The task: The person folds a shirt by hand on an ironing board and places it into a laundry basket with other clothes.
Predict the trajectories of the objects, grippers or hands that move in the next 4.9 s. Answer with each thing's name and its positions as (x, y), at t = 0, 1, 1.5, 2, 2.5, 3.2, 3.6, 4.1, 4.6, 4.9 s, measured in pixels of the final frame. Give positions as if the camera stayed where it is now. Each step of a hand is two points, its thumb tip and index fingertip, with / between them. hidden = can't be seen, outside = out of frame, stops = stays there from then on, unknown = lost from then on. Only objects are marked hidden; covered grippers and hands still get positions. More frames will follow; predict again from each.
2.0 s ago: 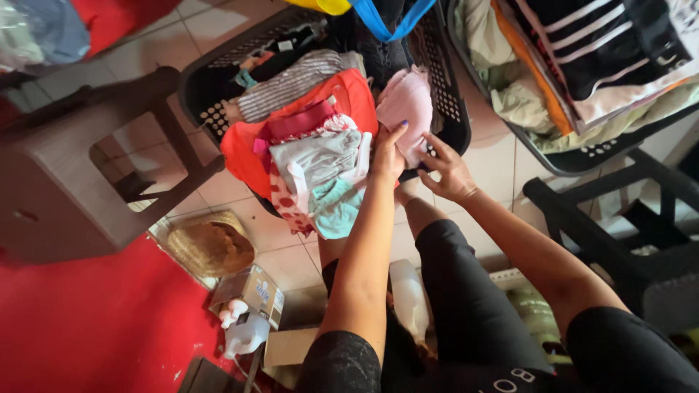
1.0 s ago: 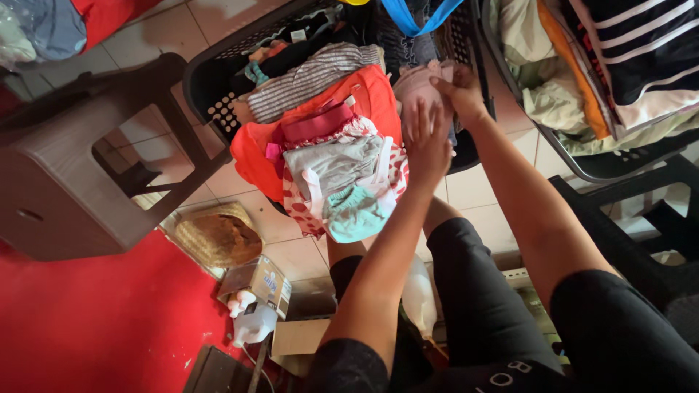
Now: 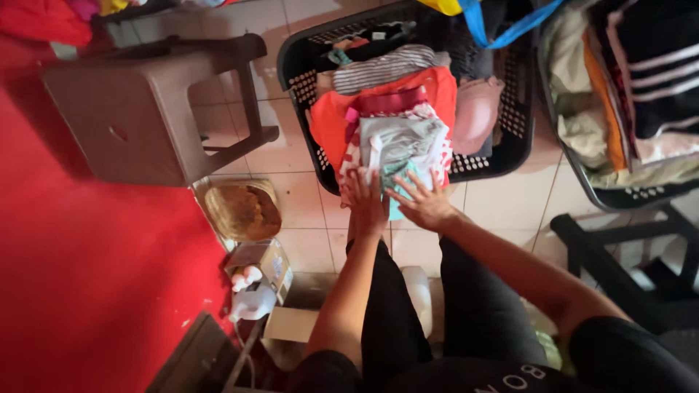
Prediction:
black laundry basket of colorful folded clothes: (404, 104) (402, 107) (367, 103) (331, 102) (350, 87) (350, 87) (350, 87) hidden hidden hidden
left hand: (386, 191)/(368, 171) (314, 151)/(311, 155) (277, 146)/(276, 147) (245, 145)/(245, 142) (321, 172)/(306, 150) (319, 164)/(301, 139) (503, 227)/(498, 201) outside/(689, 304) outside outside
right hand: (404, 205)/(396, 186) (505, 118)/(512, 121) (463, 128)/(468, 129) (428, 129)/(433, 133) (332, 185)/(329, 164) (386, 215)/(383, 185) (565, 339)/(601, 324) outside outside outside

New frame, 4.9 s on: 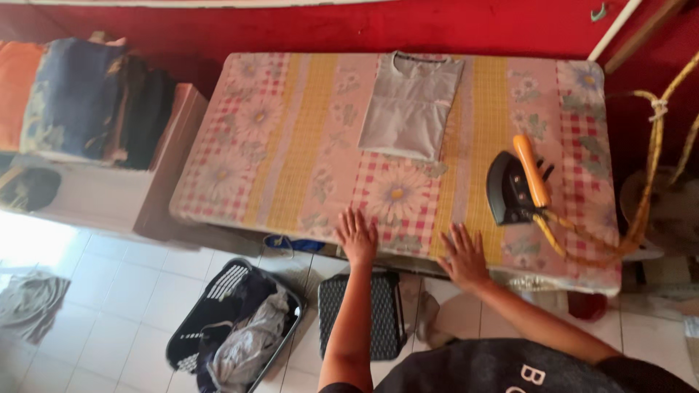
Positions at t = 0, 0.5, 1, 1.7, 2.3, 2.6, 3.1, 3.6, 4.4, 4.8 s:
folded gray T-shirt: (411, 107) (411, 107) (411, 107) (411, 107) (412, 103) (410, 104) (364, 114) (241, 54) (246, 93) (243, 92)
left hand: (373, 225)/(359, 210) (368, 222)/(353, 204) (367, 222)/(353, 204) (377, 204)/(364, 192) (381, 121)/(374, 125) (382, 116)/(375, 116) (328, 113)/(335, 110) (200, 52)/(207, 47) (215, 131)/(201, 122) (253, 123)/(240, 108)
right hand: (438, 258)/(442, 232) (436, 258)/(440, 228) (438, 243)/(439, 221) (415, 167)/(424, 147) (431, 126)/(442, 132) (426, 121)/(432, 120) (395, 103)/(393, 97) (278, 57)/(273, 59) (270, 143)/(284, 125) (253, 121)/(257, 104)

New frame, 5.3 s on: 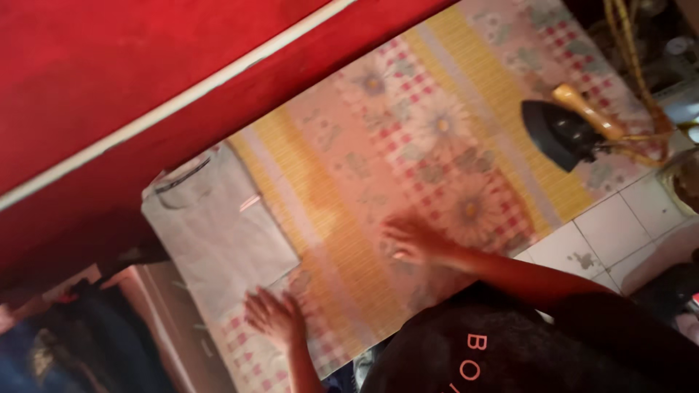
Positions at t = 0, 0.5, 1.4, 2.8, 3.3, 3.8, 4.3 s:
black iron with orange handle: (565, 131) (554, 127) (533, 39) hidden hidden hidden hidden
left hand: (285, 293)/(255, 287) (415, 246)/(389, 238) (455, 226)/(427, 214) (425, 261)/(395, 241) (408, 274)/(387, 257) (409, 276)/(388, 259) (415, 295)/(401, 287)
right hand: (398, 251)/(387, 235) (561, 121)/(575, 111) (525, 48)/(537, 18) (392, 235)/(378, 218) (410, 271)/(393, 252) (413, 275)/(397, 260) (415, 292)/(404, 279)

